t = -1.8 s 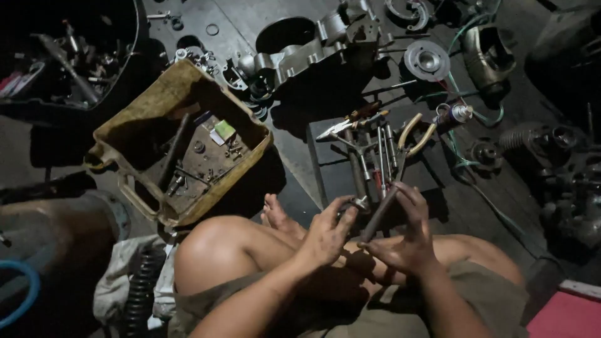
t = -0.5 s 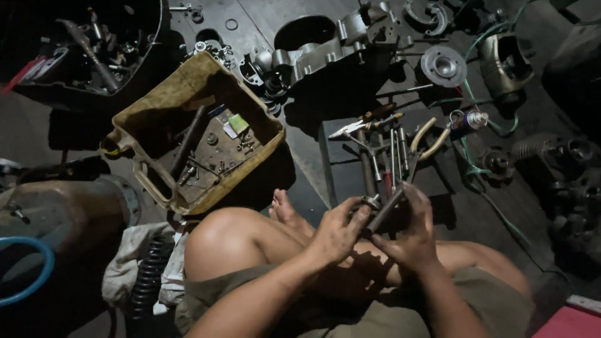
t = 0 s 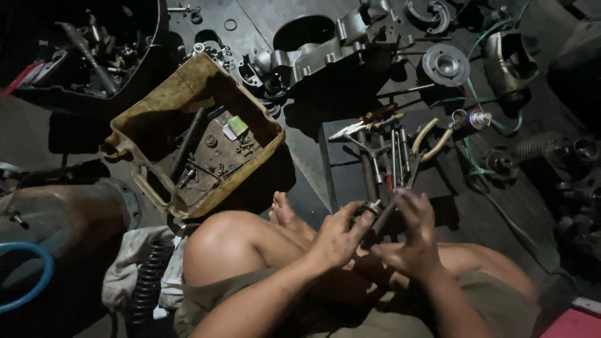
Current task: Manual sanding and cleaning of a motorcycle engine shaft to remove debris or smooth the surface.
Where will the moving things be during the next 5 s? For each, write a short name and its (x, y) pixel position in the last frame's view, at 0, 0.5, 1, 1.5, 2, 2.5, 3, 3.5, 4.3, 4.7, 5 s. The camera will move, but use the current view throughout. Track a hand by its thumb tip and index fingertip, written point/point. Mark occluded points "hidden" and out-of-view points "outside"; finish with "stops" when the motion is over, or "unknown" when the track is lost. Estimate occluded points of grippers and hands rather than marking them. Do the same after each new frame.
dark metal rod: (380, 222) (388, 218) (414, 207) (386, 226) (383, 228) (378, 228) (375, 234) (376, 237) (372, 238) (377, 231) (378, 235)
left hand: (369, 216)/(365, 208) (369, 221)/(366, 205) (371, 224)/(369, 209) (372, 223)/(370, 207) (373, 223)/(370, 208) (371, 221)/(368, 207) (370, 216)/(369, 204) (366, 219)/(366, 224) (361, 213)/(368, 206) stops
right hand: (367, 249)/(396, 200) (372, 247)/(408, 196) (393, 235)/(449, 193) (374, 250)/(409, 200) (366, 252)/(407, 210) (366, 254)/(399, 210) (362, 259)/(398, 218) (362, 262)/(397, 224) (359, 262)/(384, 223) (362, 258)/(390, 209) (364, 263)/(390, 215)

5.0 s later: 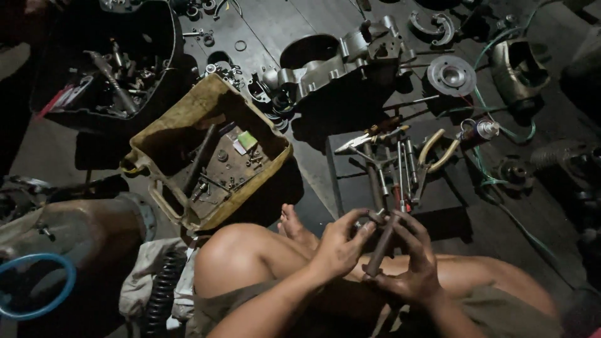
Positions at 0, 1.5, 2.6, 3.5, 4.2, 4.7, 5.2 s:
dark metal rod: (382, 246) (384, 237) (378, 244) (371, 239) (360, 247) stops
steel shaft with toothed gear: (368, 223) (363, 227) (364, 228) (361, 223) (355, 223) stops
left hand: (370, 227)/(370, 216) (369, 229)/(370, 219) (376, 232)/(370, 222) (360, 224)/(365, 210) (352, 221)/(363, 206) (360, 224)/(358, 200) (355, 218)/(360, 202)
right hand: (368, 274)/(394, 225) (366, 261)/(400, 221) (359, 270)/(398, 226) (359, 266)/(382, 214) (354, 278)/(364, 237) (355, 273)/(363, 238) (354, 271)/(363, 234)

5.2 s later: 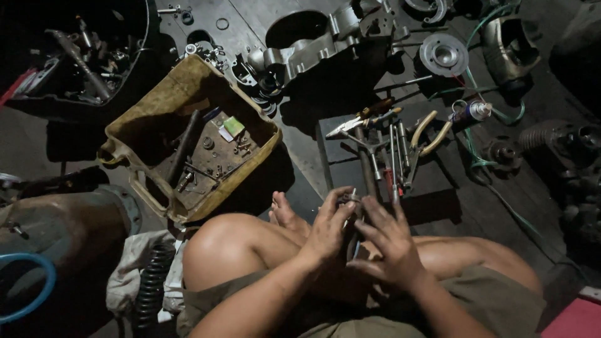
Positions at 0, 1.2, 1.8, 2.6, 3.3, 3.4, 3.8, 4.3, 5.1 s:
dark metal rod: (354, 235) (353, 245) (355, 247) (362, 246) (371, 253) (383, 258) (457, 298) (510, 326) (574, 327)
steel shaft with toothed gear: (347, 208) (352, 215) (353, 215) (355, 221) (364, 238) (372, 249) (422, 315) outside outside
left hand: (348, 207)/(352, 191) (354, 209)/(359, 198) (358, 207)/(361, 194) (354, 213)/(360, 199) (366, 219)/(378, 206) (373, 226)/(388, 206) (433, 285)/(444, 248) (480, 336)/(474, 270) outside
right hand: (348, 260)/(356, 223) (350, 271)/(355, 230) (348, 276)/(355, 229) (360, 269)/(359, 231) (365, 280)/(371, 232) (376, 287)/(384, 237) outside/(461, 269) outside/(525, 282) outside

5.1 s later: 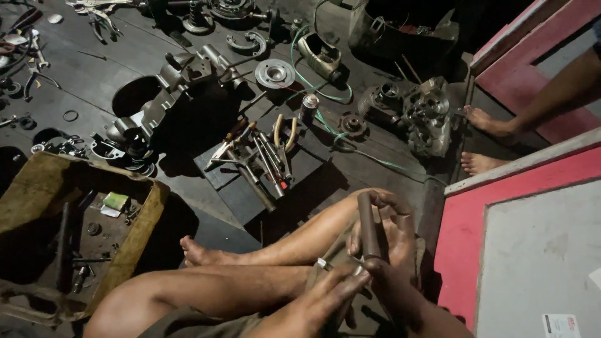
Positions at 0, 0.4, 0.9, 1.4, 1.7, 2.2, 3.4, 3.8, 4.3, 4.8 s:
dark metal rod: (369, 228) (371, 221) (327, 217) (293, 230) (271, 246) (256, 264) hidden (292, 235) (280, 229) (279, 256)
steel shaft with toothed gear: (346, 286) (334, 274) (303, 274) (259, 251) (250, 248) (249, 249) (286, 247) (292, 261) (285, 261) (256, 251)
left hand: (349, 321)/(372, 277) (325, 289)/(321, 250) (309, 283)/(298, 251) (255, 256)/(268, 243) (247, 248)/(259, 263) (246, 240)/(256, 254) (284, 255)/(248, 233) (284, 272)/(281, 246) (281, 274)/(286, 250) (259, 249)/(258, 258)
right hand: (363, 261)/(381, 194) (367, 251)/(382, 187) (332, 232)/(331, 188) (301, 271)/(302, 210) (272, 283)/(268, 235) (261, 291)/(246, 257) (312, 221)/(292, 210) (288, 233)/(286, 222) (273, 249)/(278, 208) (289, 290)/(272, 232)

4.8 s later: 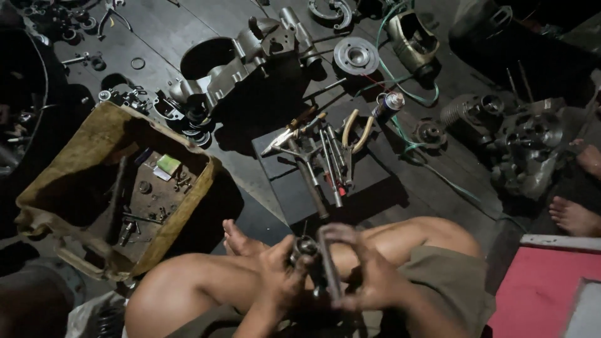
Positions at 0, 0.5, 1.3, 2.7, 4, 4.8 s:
dark metal rod: (329, 268) (321, 253) (318, 268) (331, 275) (336, 278) (331, 260)
steel shaft with toothed gear: (305, 253) (305, 253) (313, 257) (317, 258) (323, 262) (320, 254)
left hand: (311, 256)/(304, 260) (314, 256)/(303, 260) (315, 265)/(306, 253) (325, 271)/(314, 257) (333, 278)/(318, 260) (330, 266)/(316, 257)
right hand: (333, 308)/(326, 239) (316, 293)/(319, 246) (318, 306)/(319, 229) (330, 311)/(320, 237) (335, 319)/(320, 235) (333, 298)/(324, 223)

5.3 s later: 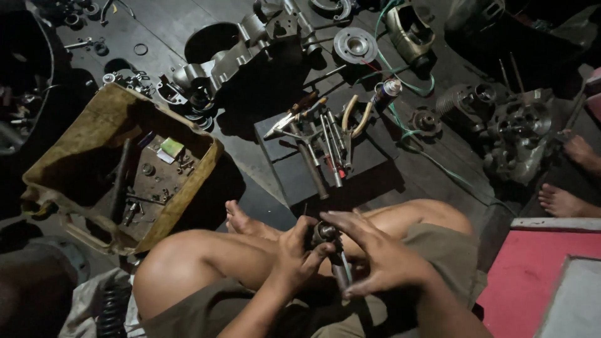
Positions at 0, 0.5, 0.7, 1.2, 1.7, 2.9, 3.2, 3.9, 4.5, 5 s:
dark metal rod: (340, 261) (334, 242) (332, 242) (340, 260) (396, 290) (380, 289) (370, 282) (345, 230) (311, 206) (318, 211)
steel shaft with toothed gear: (325, 234) (327, 238) (326, 238) (330, 241) (374, 268) (365, 282) (357, 276) (332, 224) (297, 202) (297, 199)
left hand: (334, 246)/(319, 230) (337, 251)/(324, 235) (332, 253)/(321, 237) (338, 254)/(327, 237) (386, 296)/(380, 261) (373, 325)/(386, 275) (368, 321)/(375, 266) (344, 260)/(349, 215) (303, 204)/(311, 195) (296, 202)/(302, 202)
right hand: (345, 297)/(326, 215) (329, 283)/(331, 202) (330, 286)/(328, 207) (339, 295)/(331, 213) outside/(401, 243) outside/(379, 240) (362, 332)/(372, 233) (334, 277)/(349, 187) (301, 241)/(310, 173) (318, 245)/(315, 178)

